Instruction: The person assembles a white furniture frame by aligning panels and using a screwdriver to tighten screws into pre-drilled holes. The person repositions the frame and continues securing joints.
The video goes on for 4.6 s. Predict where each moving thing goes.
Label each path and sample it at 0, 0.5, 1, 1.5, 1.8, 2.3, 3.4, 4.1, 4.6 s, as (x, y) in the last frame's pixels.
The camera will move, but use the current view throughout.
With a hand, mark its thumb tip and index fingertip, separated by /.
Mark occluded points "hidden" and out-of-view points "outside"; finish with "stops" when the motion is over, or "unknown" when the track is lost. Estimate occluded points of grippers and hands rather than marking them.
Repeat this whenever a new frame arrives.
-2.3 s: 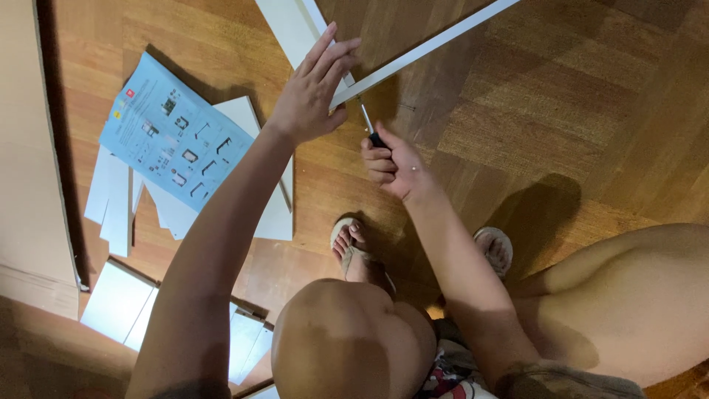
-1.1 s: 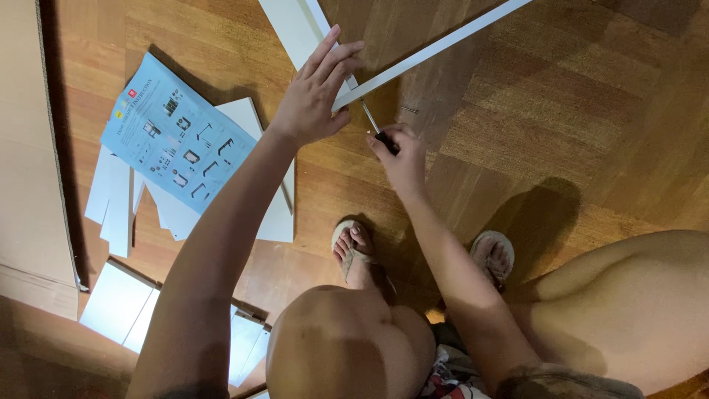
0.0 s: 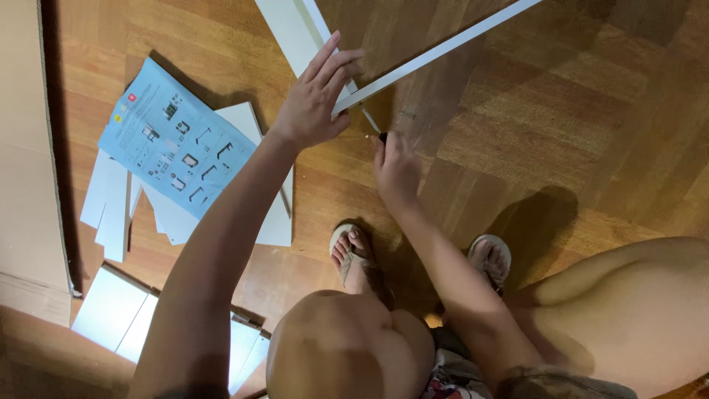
right hand: (373, 139)/(377, 147) (369, 134)/(360, 158) (376, 140)/(378, 155) (362, 149)/(366, 151) (371, 141)/(380, 149) (366, 139)/(368, 144) (370, 137)/(380, 139) (358, 141)/(365, 142) (381, 122)/(383, 148)

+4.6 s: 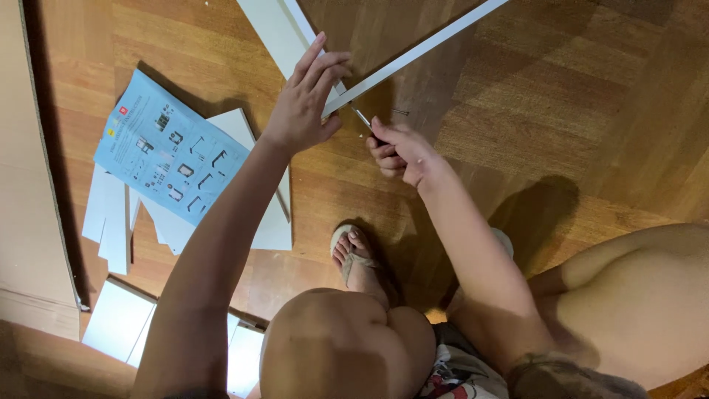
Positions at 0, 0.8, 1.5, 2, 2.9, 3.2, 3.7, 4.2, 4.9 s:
black-handled screwdriver: (373, 132) (363, 130) (372, 133) (366, 129) (364, 135) (401, 145) (422, 134) (399, 112) (372, 132)
small dark screw: (400, 111) (400, 111) (400, 111) (400, 111) (400, 111) (400, 111) (400, 111) (392, 112) (325, 132)
left hand: (332, 113)/(346, 77) (332, 110)/(349, 71) (335, 114)/(350, 73) (333, 113)/(348, 74) (331, 116)/(344, 59) (340, 128)/(299, 74) (339, 109)/(349, 82) (326, 178)/(326, 165) (338, 129)/(341, 129)
right hand: (373, 121)/(377, 147) (365, 130)/(361, 152) (365, 134)/(373, 141) (364, 129)/(360, 150) (357, 137)/(364, 152) (394, 153)/(393, 160) (411, 138)/(414, 146) (401, 117)/(403, 115) (359, 136)/(368, 147)

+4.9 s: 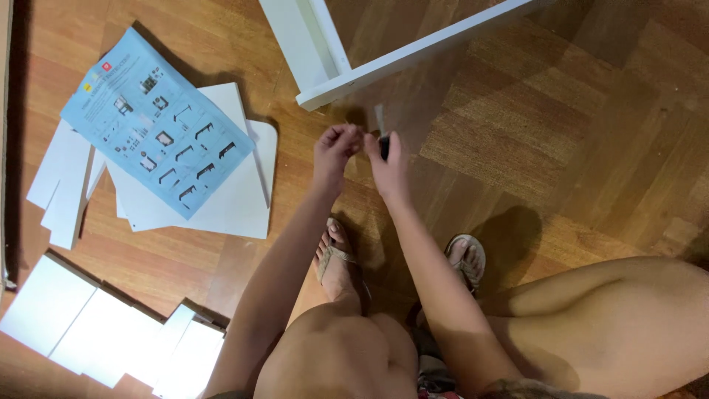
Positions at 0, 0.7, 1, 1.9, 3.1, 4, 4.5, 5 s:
black-handled screwdriver: (383, 136) (365, 150) (363, 149) (365, 142) (370, 144) stops
small dark screw: (358, 132) (341, 122) (341, 118) (344, 114) (354, 114) (352, 117) (352, 117) hidden
left hand: (350, 129)/(353, 129) (343, 122)/(338, 114) (341, 121)/(340, 115) (342, 110)/(340, 105) (350, 112)/(348, 108) (316, 139)/(317, 133) (357, 73)/(347, 42) (354, 70)/(353, 43)
right hand: (371, 139)/(377, 150) (363, 160)/(369, 156) (363, 157)/(368, 149) (363, 151)/(371, 144) (369, 148)/(369, 149) (360, 150)/(370, 149) stops

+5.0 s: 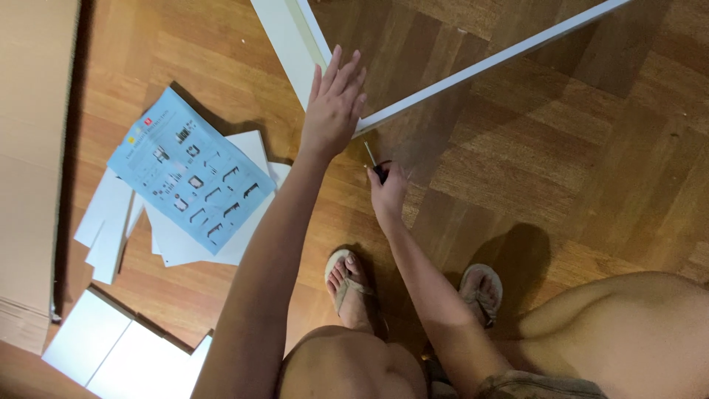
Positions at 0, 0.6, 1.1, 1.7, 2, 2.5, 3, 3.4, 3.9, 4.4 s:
black-handled screwdriver: (376, 166) (375, 161) (377, 163) (374, 163) (386, 155) (379, 149) (376, 161) stops
right hand: (369, 169)/(380, 171) (373, 163)/(378, 167) (370, 170)/(379, 173) (368, 165)/(367, 172) (381, 159)/(393, 156) (379, 155)/(375, 162) (373, 165)/(377, 163) (371, 164)/(376, 163) (372, 162)/(370, 162) (368, 164)/(373, 168)

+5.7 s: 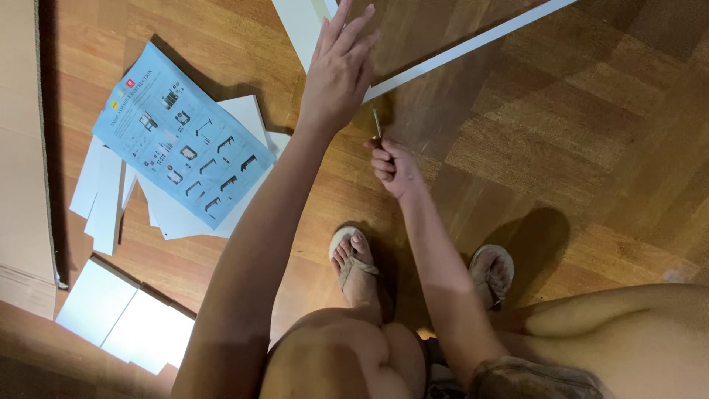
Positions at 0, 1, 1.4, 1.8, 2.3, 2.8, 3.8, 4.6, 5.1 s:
right hand: (385, 140)/(374, 144) (379, 130)/(369, 140) (382, 139)/(391, 140) (387, 136)/(381, 150) (383, 141)/(392, 142) (386, 140)/(378, 152) (372, 139)/(370, 144) (373, 139)/(371, 148) (379, 140)/(378, 154)

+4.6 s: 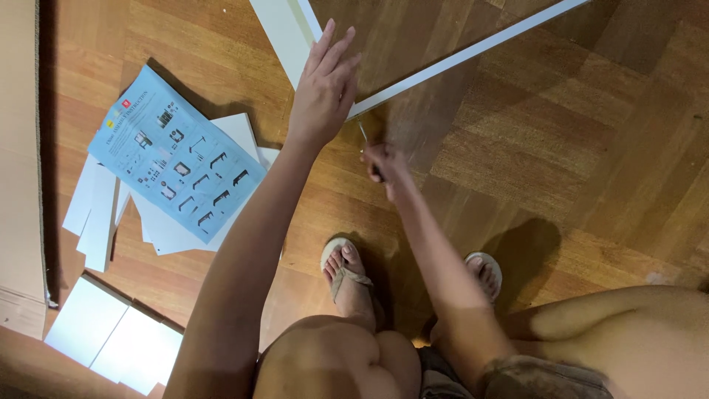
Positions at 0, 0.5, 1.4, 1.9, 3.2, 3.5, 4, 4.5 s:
right hand: (366, 147)/(364, 155) (371, 147)/(371, 162) (370, 146)/(371, 153) (372, 143)/(377, 142) (375, 145)/(380, 143) (372, 145)/(365, 154) (373, 145)/(379, 144) (379, 139)/(373, 149)

